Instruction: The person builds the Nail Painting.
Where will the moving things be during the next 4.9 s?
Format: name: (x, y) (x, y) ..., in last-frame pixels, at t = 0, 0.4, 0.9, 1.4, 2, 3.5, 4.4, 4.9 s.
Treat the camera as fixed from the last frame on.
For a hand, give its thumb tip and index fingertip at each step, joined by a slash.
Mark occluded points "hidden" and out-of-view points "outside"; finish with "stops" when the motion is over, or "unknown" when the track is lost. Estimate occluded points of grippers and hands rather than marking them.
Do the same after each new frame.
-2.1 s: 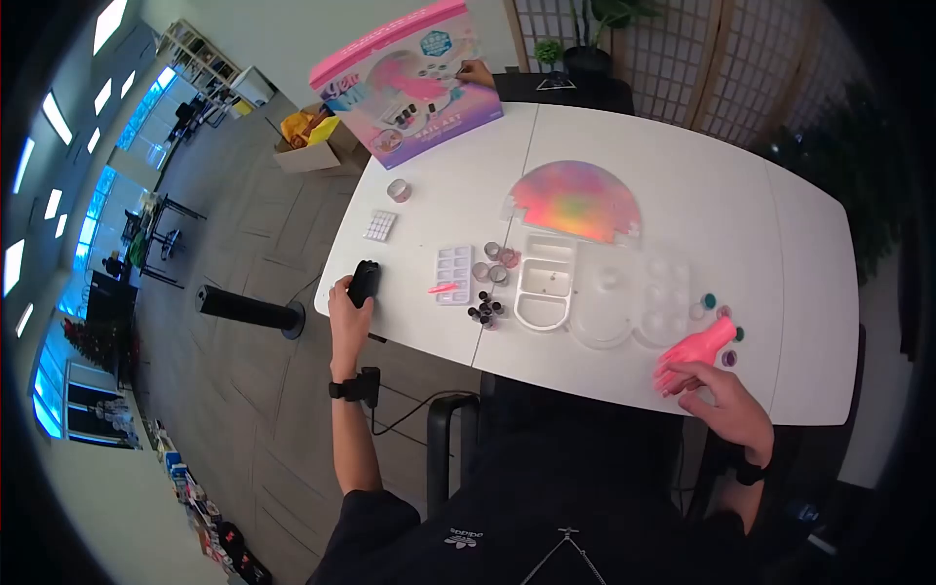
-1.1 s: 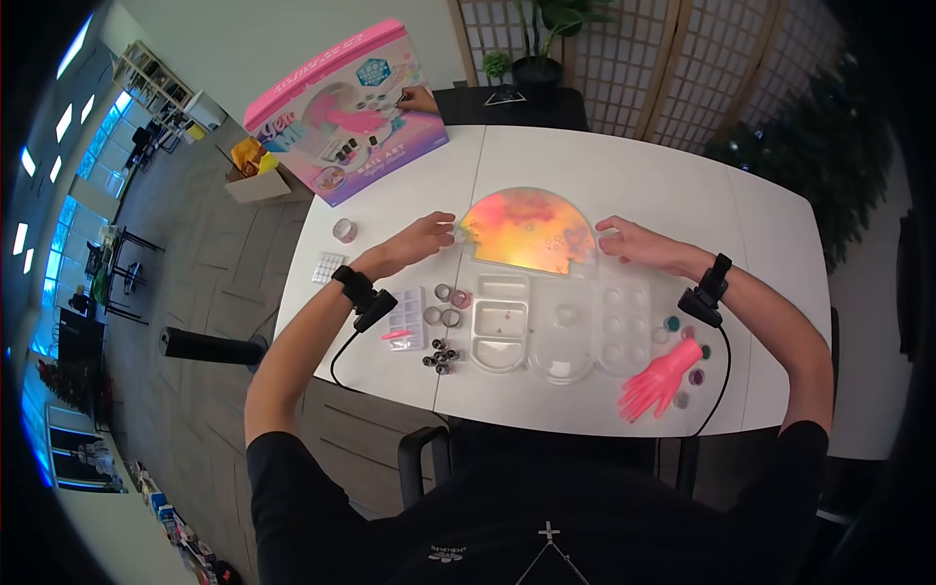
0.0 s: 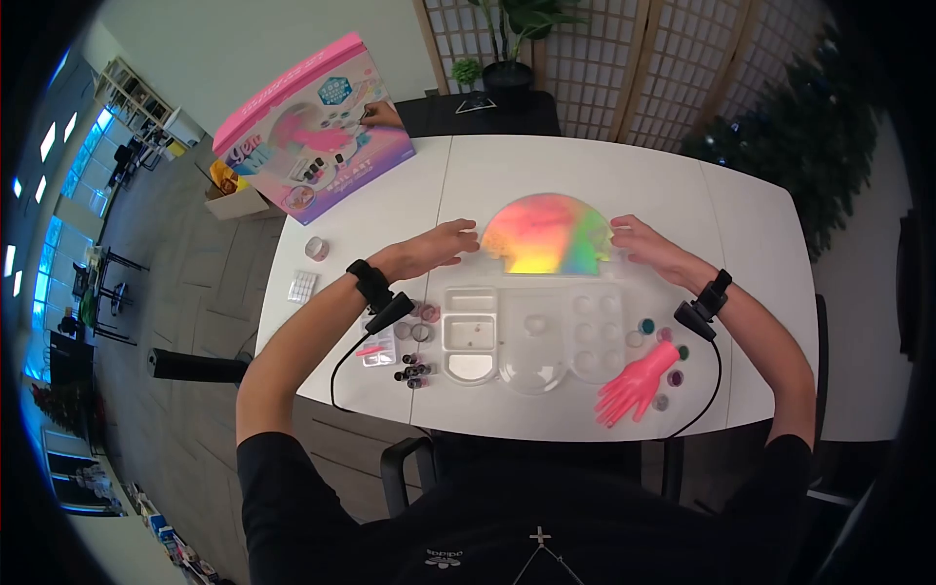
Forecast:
holographic semicircular backdrop: (546, 235) (520, 228) (521, 227) (528, 252) (546, 267) (531, 259) stops
purple glitter pot: (676, 377) (676, 377) (676, 377) (676, 377) (676, 377) (676, 377) (613, 311) (579, 301)
left hand: (479, 244)/(471, 227) (459, 231)/(453, 217) (463, 220)/(468, 215) (468, 245)/(479, 238) (467, 281)/(531, 230) (492, 446)/(530, 425) (578, 398)/(597, 382) (573, 401)/(598, 380)
right hand: (609, 241)/(610, 228) (597, 233)/(589, 210) (543, 372)/(521, 312) (540, 368)/(518, 313) (540, 367)/(520, 312) (693, 360)/(696, 343) (619, 321)/(617, 308) (598, 306)/(592, 302)

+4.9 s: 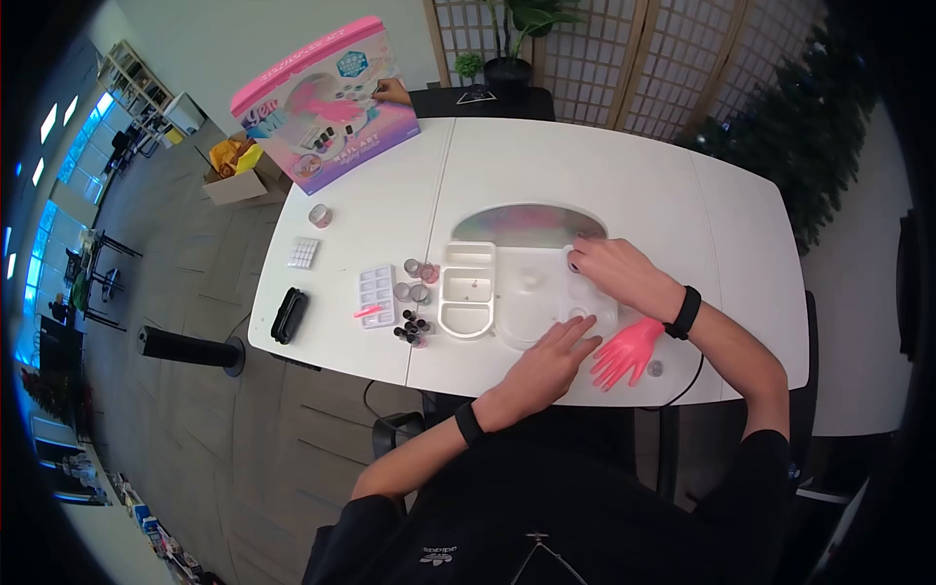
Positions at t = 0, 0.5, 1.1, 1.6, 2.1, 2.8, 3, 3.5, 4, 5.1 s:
green glitter pot: (677, 321) (677, 321) (678, 321) (674, 347) (629, 272) (602, 263) stops
pink glitter pot: (659, 301) (659, 301) (659, 301) (659, 301) (659, 301) (659, 301) (659, 301) (662, 296) (653, 272) (580, 288)
right hand: (593, 267)/(587, 263) (624, 272)/(616, 255) (679, 331)/(677, 319) (672, 359)/(676, 343) (637, 282)/(636, 270) (630, 266)/(623, 256) (671, 296)/(661, 286) (667, 309)/(662, 288) (653, 283)/(656, 271) (583, 295)/(584, 286)

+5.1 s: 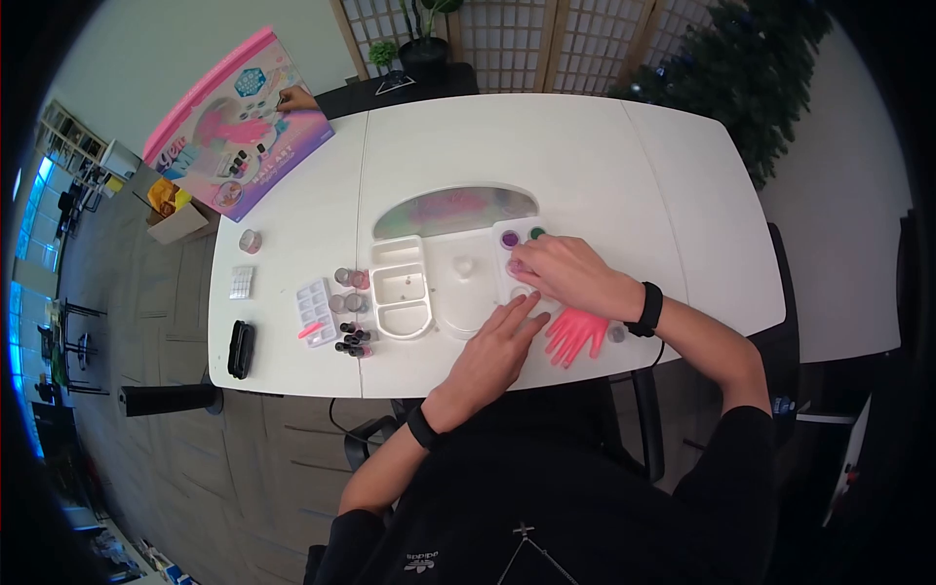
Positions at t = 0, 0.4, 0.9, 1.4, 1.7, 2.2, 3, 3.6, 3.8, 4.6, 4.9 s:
teal glitter pot: (585, 258) (585, 258) (576, 246) (543, 264) stops
silver glitter pot: (617, 333) (617, 333) (617, 333) (617, 333) (617, 333) (586, 322) (525, 300) (521, 294) (521, 294) (514, 300) (514, 300)
white glitter pot: (576, 273) (576, 273) (576, 273) (576, 273) (576, 273) (576, 273) (574, 265) (547, 291) (546, 291) (542, 296) (540, 298)
right hand: (520, 274)/(520, 263) (600, 254)/(591, 243) (587, 257)/(576, 240) (556, 269)/(549, 259) (554, 267)/(549, 259) (604, 264)/(597, 253) (582, 276)/(578, 260) (559, 303)/(553, 288) (558, 303)/(552, 290) (548, 321)/(537, 287) (480, 384)/(472, 354)

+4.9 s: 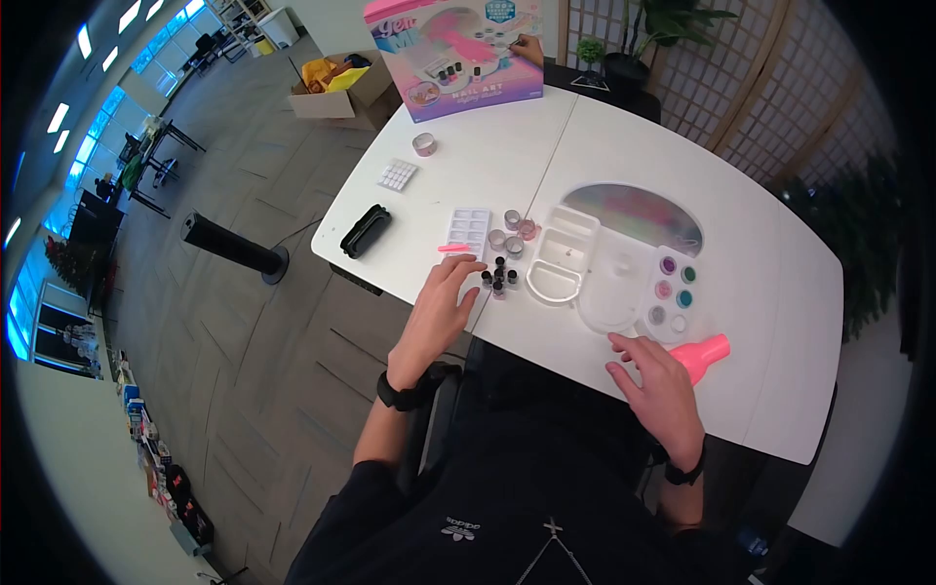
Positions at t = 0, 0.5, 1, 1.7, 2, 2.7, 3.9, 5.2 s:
lavender nail polish bottle: (487, 279) (470, 266) (542, 271) stops
light pink nail polish bottle: (499, 275) (499, 275) (499, 275) (499, 275) (497, 275) (496, 288) (558, 321) (561, 325)
hot pink nail polish bottle: (499, 288) (499, 288) (499, 288) (499, 288) (500, 290) (521, 296) (559, 272) (556, 275)
left hand: (477, 290)/(482, 266) (469, 271)/(461, 253) (541, 279)/(542, 260) (490, 274)/(506, 261) (486, 274)/(495, 261) (489, 270)/(485, 258) (560, 329)/(562, 315) (503, 282)/(506, 265)
right hand: (610, 368)/(616, 339) (573, 353)/(574, 332) (576, 355)/(577, 336) (519, 328)/(519, 306) (499, 301)/(503, 287) (531, 287)/(533, 276) (558, 276)/(568, 269) (579, 294)/(584, 281)

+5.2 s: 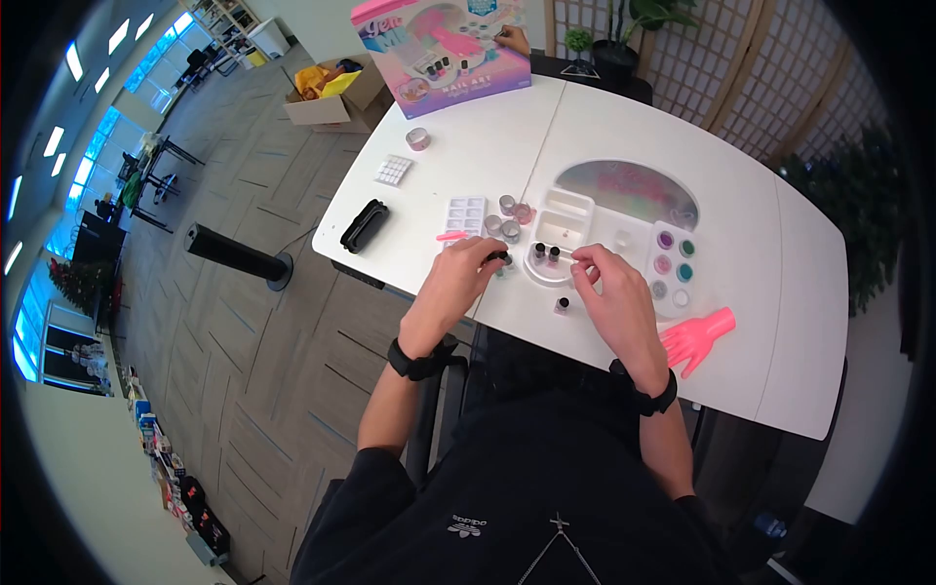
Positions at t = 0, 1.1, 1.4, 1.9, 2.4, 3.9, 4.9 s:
pale nail polish bottle: (496, 257) (568, 249) (568, 255) stops
teal nail polish bottle: (506, 265) (651, 328) (641, 333) (635, 333) (635, 333) hidden hidden
clear jar of bluish decorations: (510, 230) hidden hidden hidden (509, 230) (590, 317) (598, 316)
left hand: (500, 264)/(502, 247) (564, 257)/(569, 243) (562, 260)/(569, 245) (545, 245)/(545, 212) (504, 245)/(509, 227) (574, 344)/(593, 321) (588, 342)/(586, 336)
right hand: (575, 270)/(580, 258) (641, 337)/(648, 319) (637, 341)/(642, 326) (644, 343)/(656, 316) (618, 342)/(623, 327) (597, 311)/(576, 315) (593, 332)/(602, 303)

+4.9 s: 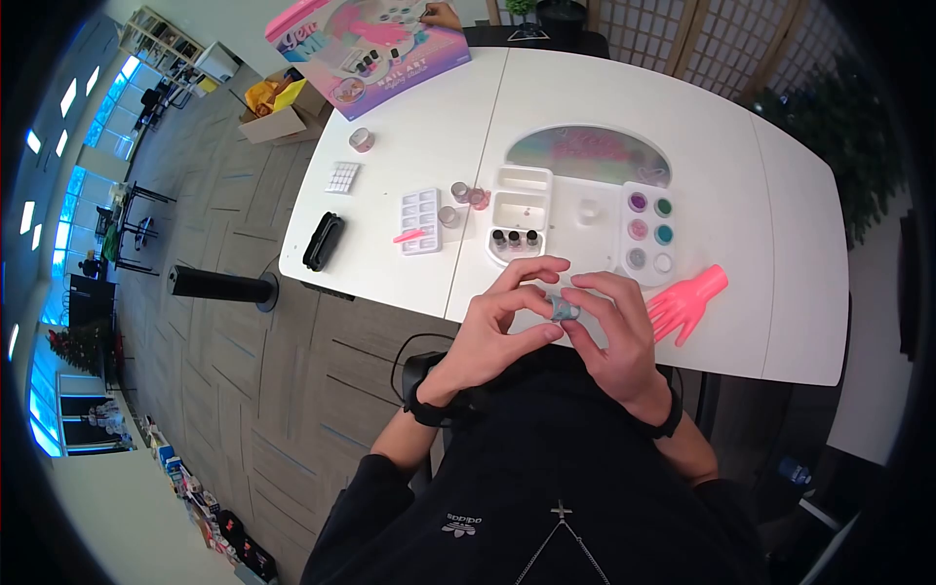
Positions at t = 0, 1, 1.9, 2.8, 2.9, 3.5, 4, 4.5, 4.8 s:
clear jar of bluish decorations: (563, 307) (562, 310) (555, 293) (507, 210) (508, 212) stops
left hand: (557, 336)/(553, 331) (553, 329)/(560, 318) (544, 311)/(541, 287) (504, 218)/(502, 202) (504, 219)/(503, 204) (500, 218)/(501, 213) (503, 218)/(506, 212) (504, 211)/(502, 208) (498, 203)/(500, 199)
right hand: (563, 322)/(566, 292) (575, 304)/(559, 297) (562, 308)/(570, 303) (571, 274)/(576, 262) stops

